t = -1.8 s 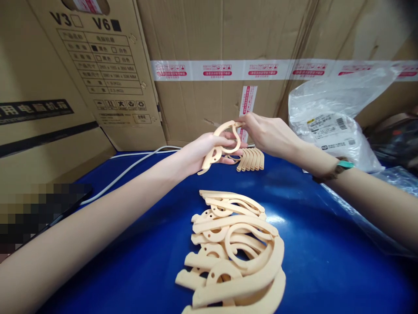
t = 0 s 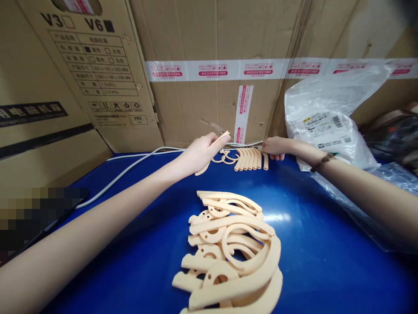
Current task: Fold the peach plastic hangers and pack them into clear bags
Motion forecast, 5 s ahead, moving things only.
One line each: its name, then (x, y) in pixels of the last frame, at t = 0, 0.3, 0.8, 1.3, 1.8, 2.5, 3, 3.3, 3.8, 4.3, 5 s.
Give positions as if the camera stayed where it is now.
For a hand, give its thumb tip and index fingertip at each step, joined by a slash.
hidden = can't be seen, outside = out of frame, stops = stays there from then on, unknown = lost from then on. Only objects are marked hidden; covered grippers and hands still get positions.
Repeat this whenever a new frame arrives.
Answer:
peach plastic folding hanger: (216, 147) (216, 147) (213, 155) (233, 128) (275, 148) (232, 125) (228, 146) (225, 144) (195, 157) (194, 158) hidden
curved peach hanger arm: hidden hidden hidden hidden hidden hidden hidden hidden (277, 127) (269, 159) (262, 156)
left hand: (230, 134)/(219, 150) (230, 134)/(220, 150) (228, 133)/(218, 146) (219, 118)/(218, 133) (220, 130)/(217, 144) (225, 130)/(225, 135) (232, 126)/(235, 141) (229, 126)/(229, 142) (204, 146)/(195, 151) (204, 211)/(213, 190) (226, 178)/(218, 188)
right hand: (260, 152)/(266, 160) (258, 152)/(262, 156) (241, 139)/(243, 149) (235, 120)/(236, 128) (243, 116)/(237, 129) (247, 118)/(245, 113) (235, 131)/(240, 129) (240, 134)/(238, 136) (264, 124)/(268, 129) (275, 162)/(270, 166) (223, 216)/(233, 204)

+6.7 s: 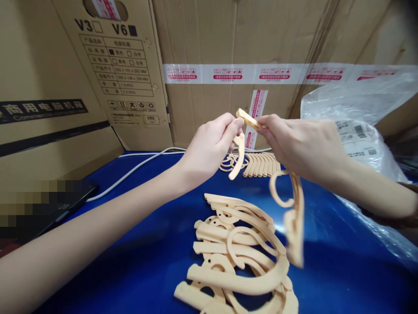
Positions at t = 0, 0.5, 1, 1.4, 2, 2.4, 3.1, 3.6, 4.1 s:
peach plastic folding hanger: (284, 174) (312, 164) (268, 143) (231, 143) (236, 142) (239, 181) (233, 157) stops
curved peach hanger arm: hidden hidden hidden hidden hidden (263, 145) (296, 160) (291, 165) (282, 165)
small peach hanger clip: hidden (221, 152) (209, 165) hidden hidden hidden hidden hidden hidden
left hand: (242, 121)/(242, 141) (225, 134)/(223, 145) (222, 134)/(222, 143) (240, 154)/(243, 149) (249, 152)/(260, 144) (234, 185)/(252, 178) (233, 163)/(235, 159) (232, 165)/(236, 160) (249, 162)/(238, 160)
right hand: (261, 131)/(259, 132) (259, 134)/(255, 142) (294, 103)/(297, 99) (270, 126)/(277, 122) (268, 134)/(260, 130) (265, 143)/(267, 151) (288, 162)/(280, 151) (279, 158)/(279, 154) (274, 157)/(276, 156)

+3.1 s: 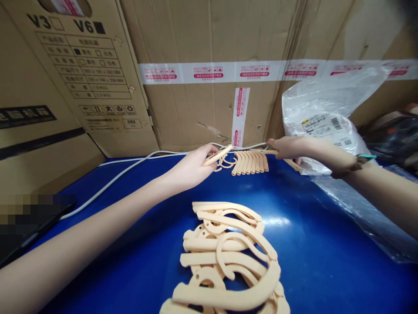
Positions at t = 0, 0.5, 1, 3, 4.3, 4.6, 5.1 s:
peach plastic folding hanger: (218, 157) (220, 160) (219, 159) hidden (270, 171) (283, 163) (279, 168)
curved peach hanger arm: (281, 155) (277, 160) (269, 161) hidden hidden hidden hidden
small peach hanger clip: hidden hidden hidden hidden hidden (208, 155) (202, 170)
left hand: (218, 163)/(221, 159) (218, 166)/(222, 160) (233, 161)/(223, 160) unknown
right hand: (274, 157)/(267, 147) (265, 154)/(266, 150) (260, 153)/(262, 152) (224, 151)/(227, 164) (237, 141)/(239, 152) (246, 123)/(241, 139) (241, 127)/(238, 144)

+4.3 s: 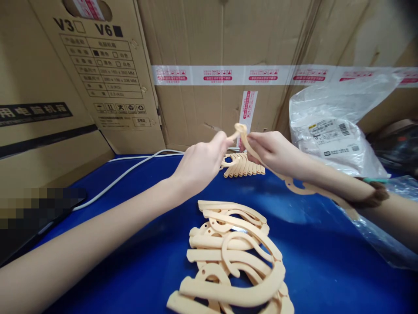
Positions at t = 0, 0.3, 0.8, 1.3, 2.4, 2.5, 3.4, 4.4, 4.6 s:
peach plastic folding hanger: (278, 173) (291, 166) (287, 170) (243, 141) (198, 161) (196, 165) hidden (198, 162) (198, 162)
peach plastic folding hanger: (248, 257) (248, 257) (248, 257) (248, 257) (248, 257) (248, 257) (248, 257) (258, 244) (259, 245)
curved peach hanger arm: hidden hidden hidden hidden (255, 136) (252, 139) (233, 160) hidden hidden
small peach hanger clip: hidden (215, 155) (208, 170) hidden hidden hidden hidden hidden hidden
left hand: (230, 146)/(223, 157) (218, 149)/(216, 160) (216, 158)/(213, 148) (243, 158)/(244, 167) (206, 150)/(204, 158) (202, 154)/(198, 158) (230, 168)/(227, 170) (226, 222)/(218, 206) (227, 221)/(218, 205)
right hand: (245, 143)/(246, 153) (255, 125)/(249, 141) (250, 130)/(246, 146) (274, 111)/(289, 104) (255, 134)/(250, 144) (251, 139)/(249, 144) (239, 166)/(236, 166) stops

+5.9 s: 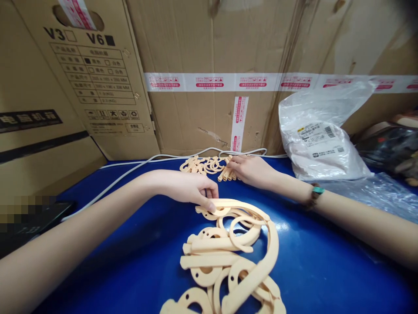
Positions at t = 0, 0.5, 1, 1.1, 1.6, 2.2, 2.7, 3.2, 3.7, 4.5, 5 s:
peach plastic folding hanger: (253, 239) (253, 239) (255, 239) (255, 239) (255, 240) (255, 240) (255, 240) (255, 240) (254, 238) (253, 203) (274, 197)
left hand: (225, 212)/(216, 207) (221, 211)/(216, 207) (223, 211)/(217, 206) (224, 211)/(219, 206) (221, 207)/(219, 203) (220, 182)/(219, 175) (220, 182)/(224, 175) (218, 206)/(220, 192) (211, 198)/(213, 203) (221, 177)/(217, 178) (217, 147)/(210, 160)
right hand: (233, 169)/(229, 168) (233, 169)/(229, 168) (232, 169)/(227, 168) (232, 169)/(226, 168) (229, 170)/(225, 169) (227, 171)/(225, 169) (229, 171)/(228, 168) (230, 170)/(229, 168) (223, 174)/(225, 176) (218, 172)/(224, 170) (231, 155)/(232, 156)

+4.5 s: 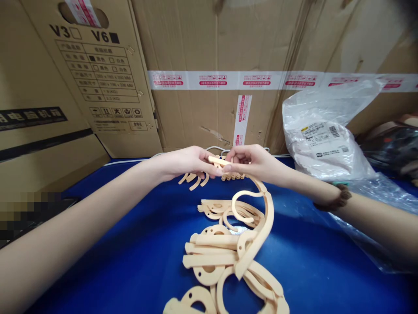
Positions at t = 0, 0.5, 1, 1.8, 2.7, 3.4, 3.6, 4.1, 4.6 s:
peach plastic folding hanger: (256, 202) (278, 196) (288, 168) (288, 166) (212, 155) (210, 165) (214, 170) (219, 178) (225, 176)
curved peach hanger arm: hidden hidden hidden hidden hidden hidden (246, 152) (238, 162) (235, 162)
small peach hanger clip: hidden (211, 171) (197, 166) (198, 170) hidden hidden hidden hidden hidden
left hand: (224, 176)/(221, 176) (220, 146)/(213, 159) (196, 148)/(196, 155) (199, 154)/(194, 158) (220, 168)/(221, 154) (215, 178)/(223, 171) (210, 177)/(219, 174) (213, 183)/(221, 176) (229, 183)/(232, 169)
right hand: (222, 170)/(227, 169) (235, 153)/(235, 155) (240, 135)/(229, 142) (244, 133)/(234, 140) (237, 148)/(235, 142) (235, 157)/(231, 161) (243, 152)/(241, 158) (238, 155)/(235, 153) (239, 163)/(238, 169)

